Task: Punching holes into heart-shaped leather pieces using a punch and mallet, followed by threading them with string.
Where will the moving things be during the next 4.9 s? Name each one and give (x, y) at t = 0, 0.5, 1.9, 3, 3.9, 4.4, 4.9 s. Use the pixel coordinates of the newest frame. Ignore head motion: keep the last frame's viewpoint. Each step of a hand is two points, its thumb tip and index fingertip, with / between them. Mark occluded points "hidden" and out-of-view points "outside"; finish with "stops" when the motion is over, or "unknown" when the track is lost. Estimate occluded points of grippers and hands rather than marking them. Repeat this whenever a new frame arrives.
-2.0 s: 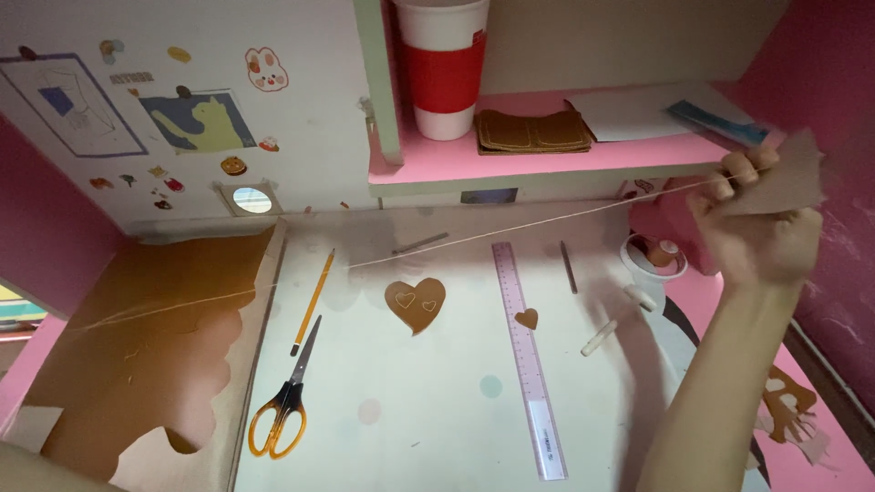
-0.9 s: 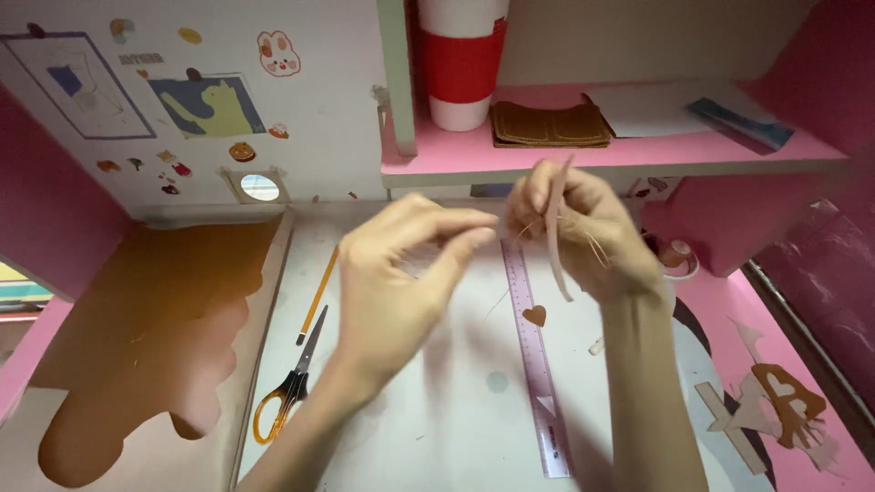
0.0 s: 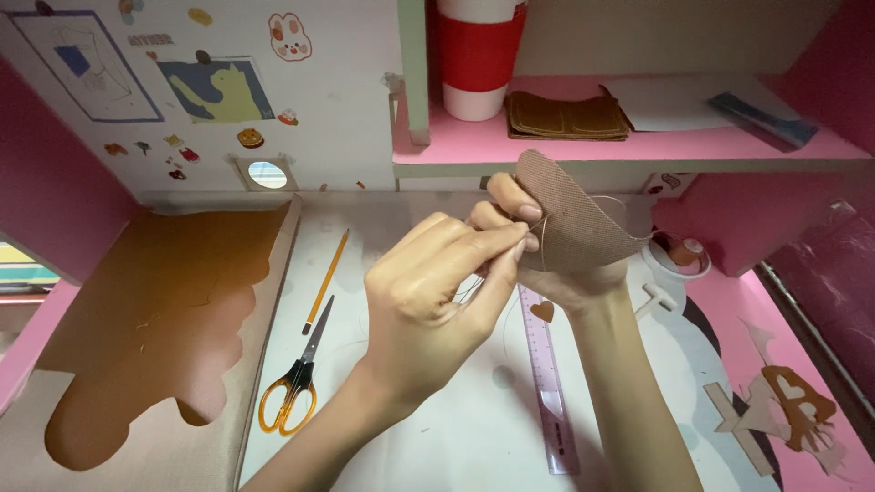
large brown leather heart: (574, 219) (564, 213) (526, 230) (505, 193) (515, 280) (505, 290) (507, 298)
needle with beige thread: (533, 232) (524, 227) (513, 250) (490, 206) (493, 261) (497, 274) (495, 273)
left hand: (507, 237)/(525, 241) (508, 234)/(518, 234) (500, 232)/(509, 232) (485, 211)/(493, 213) (480, 255)/(488, 269) (482, 270)/(488, 288) (476, 273)/(493, 287)
right hand: (584, 201)/(551, 216) (525, 154)/(529, 213) (531, 195)/(543, 208) (519, 189)/(523, 178) (519, 275)/(495, 245) (510, 292)/(503, 279) (501, 284)/(495, 272)

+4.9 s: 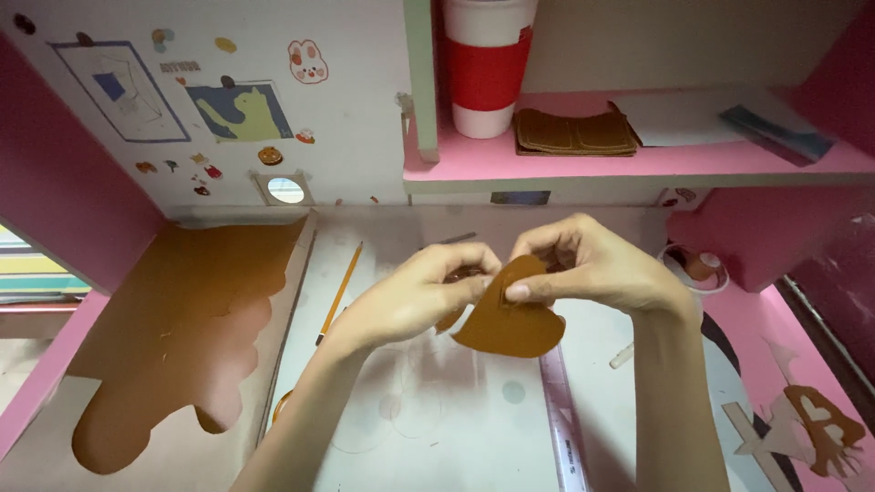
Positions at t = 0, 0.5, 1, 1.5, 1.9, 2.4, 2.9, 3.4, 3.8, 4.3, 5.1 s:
large brown leather heart: (513, 314) (512, 284) (512, 288) (498, 279) (493, 255) (508, 256) (506, 270) (532, 214) (651, 158) (828, 148) (708, 231)
needle with beige thread: (500, 290) (515, 267) (509, 268) (499, 261) (492, 246) (517, 227) (495, 241) (459, 230) (453, 190) (445, 193) (507, 181)
left hand: (482, 290)/(498, 303) (485, 256)/(476, 291) (486, 249)/(480, 277) (494, 252)/(508, 268) (445, 203)/(461, 195) (504, 236)/(506, 242) (488, 238)/(484, 250) (380, 200)/(400, 203) (247, 165)/(278, 175) (52, 145)/(84, 155) (350, 173)/(366, 171)
right hand: (507, 300)/(501, 289) (514, 258)/(515, 255) (504, 261)/(508, 258) (497, 256)/(501, 246) (500, 235)/(500, 235) (492, 235)/(491, 241) (497, 240)/(490, 241) (543, 192)/(547, 192) (678, 134)/(687, 145) outside (749, 234)/(727, 190)

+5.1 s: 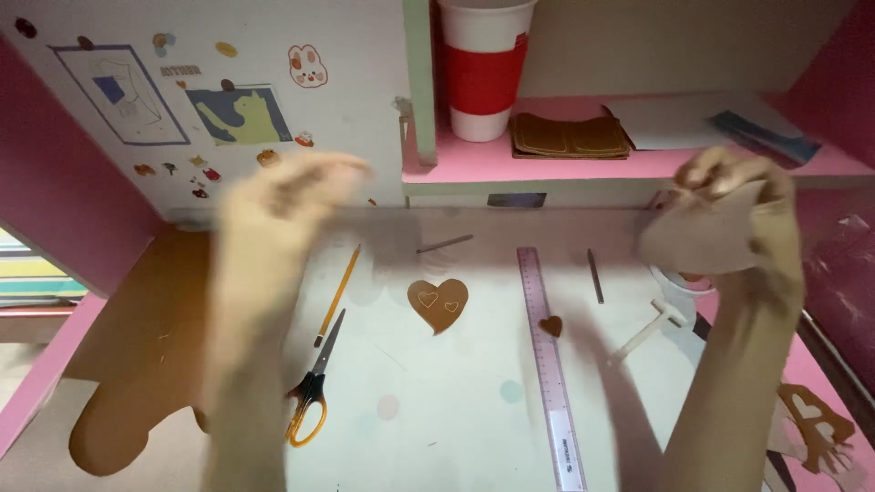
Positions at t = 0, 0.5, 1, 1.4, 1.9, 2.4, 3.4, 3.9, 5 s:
large brown leather heart: (700, 230) (539, 265) (502, 234) (527, 244) (532, 256) (550, 250) (562, 260) (542, 255) (509, 218)
needle with beige thread: (506, 180) (530, 246) (510, 243) (500, 234) (519, 253) (502, 227) (497, 222) (459, 210) (495, 229)
left hand: (352, 173)/(367, 171) (527, 250)/(533, 251) (486, 220)/(494, 229) (471, 217)/(481, 238) (497, 234)/(514, 243) (450, 207)/(459, 223) (445, 206)/(446, 207) (388, 181)/(393, 189) (497, 242)/(489, 254)
right hand: (740, 232)/(719, 190) (545, 239)/(541, 238) (513, 255)/(500, 213) (518, 236)/(521, 230) (527, 239)/(530, 236) (539, 233)/(543, 231) (562, 239)/(562, 240) (553, 240)/(548, 234) (507, 212)/(524, 218)

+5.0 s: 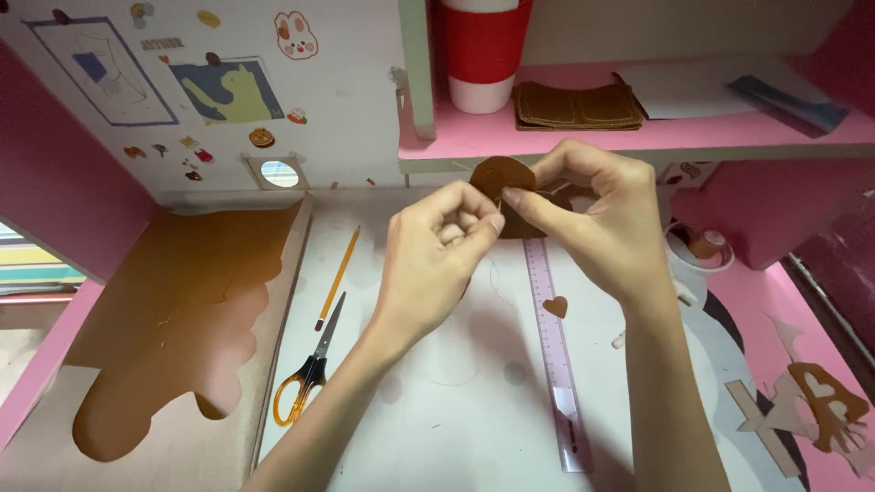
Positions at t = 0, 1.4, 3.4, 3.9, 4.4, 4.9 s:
large brown leather heart: (511, 195) (658, 156) (721, 221) (533, 244) (493, 221) (490, 216)
needle with beige thread: (496, 208) (524, 270) (313, 339) (499, 229) (409, 173) (360, 142)
left hand: (498, 221)/(491, 235) (487, 256)/(512, 265) outside (486, 210)/(443, 223) (478, 200)/(407, 207) (354, 158)/(393, 161)
right hand: (509, 189)/(528, 195) (686, 137)/(692, 124) (717, 165)/(714, 215) (529, 173)/(538, 189) (506, 207)/(492, 187) (512, 203)/(522, 210)

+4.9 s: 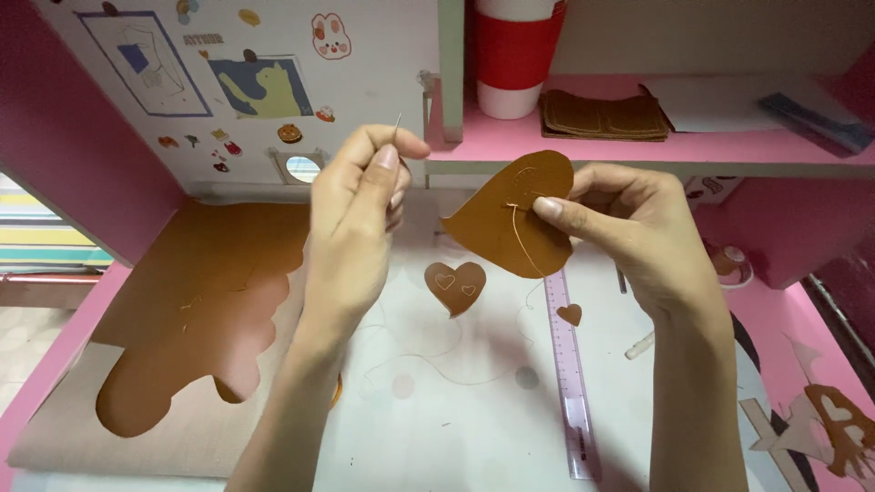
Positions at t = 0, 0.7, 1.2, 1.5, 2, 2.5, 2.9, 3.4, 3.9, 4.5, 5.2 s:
large brown leather heart: (517, 216) (527, 213) (543, 201) (550, 193) (549, 189) (536, 185) (513, 202) (515, 202) (524, 229) (499, 250) (787, 273)
needle with beige thread: (396, 137) (494, 196) (513, 197) (523, 198) (525, 195) (520, 194) (488, 196) (491, 199) (515, 211) (441, 204) (398, 250)
left hand: (389, 152)/(426, 157) (474, 203)/(481, 213) (487, 209)/(492, 219) (496, 214)/(499, 217) (497, 211)/(499, 216) (497, 208)/(495, 220) (460, 186)/(463, 183) (465, 209)/(494, 192) (506, 211)/(498, 220) (373, 136)/(386, 146) (22, 220)/(36, 239)
right hand: (539, 204)/(549, 211) (546, 198)/(540, 194) (564, 186)/(557, 184) (573, 181)/(569, 178) (574, 185)/(568, 178) (560, 189)/(545, 176) (522, 200)/(556, 218) (524, 197)/(544, 209) (523, 224)/(557, 234) (496, 240)/(498, 259) (780, 312)/(779, 284)

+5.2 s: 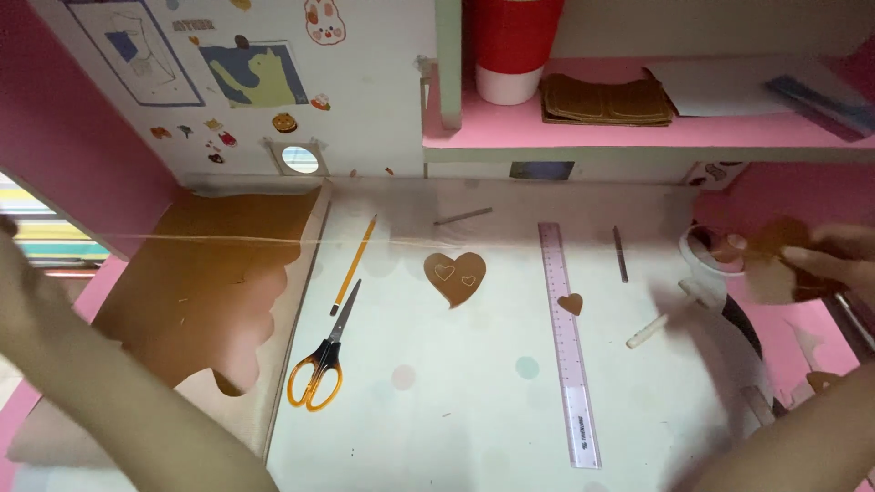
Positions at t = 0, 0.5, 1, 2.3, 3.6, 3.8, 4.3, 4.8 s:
large brown leather heart: (790, 260) (771, 247) (748, 233) (571, 201) (558, 202) (558, 203) (533, 199) (530, 180)
needle with beige thread: (396, 241) hidden hidden (485, 219) (537, 200) (537, 201) (529, 198) (524, 184)

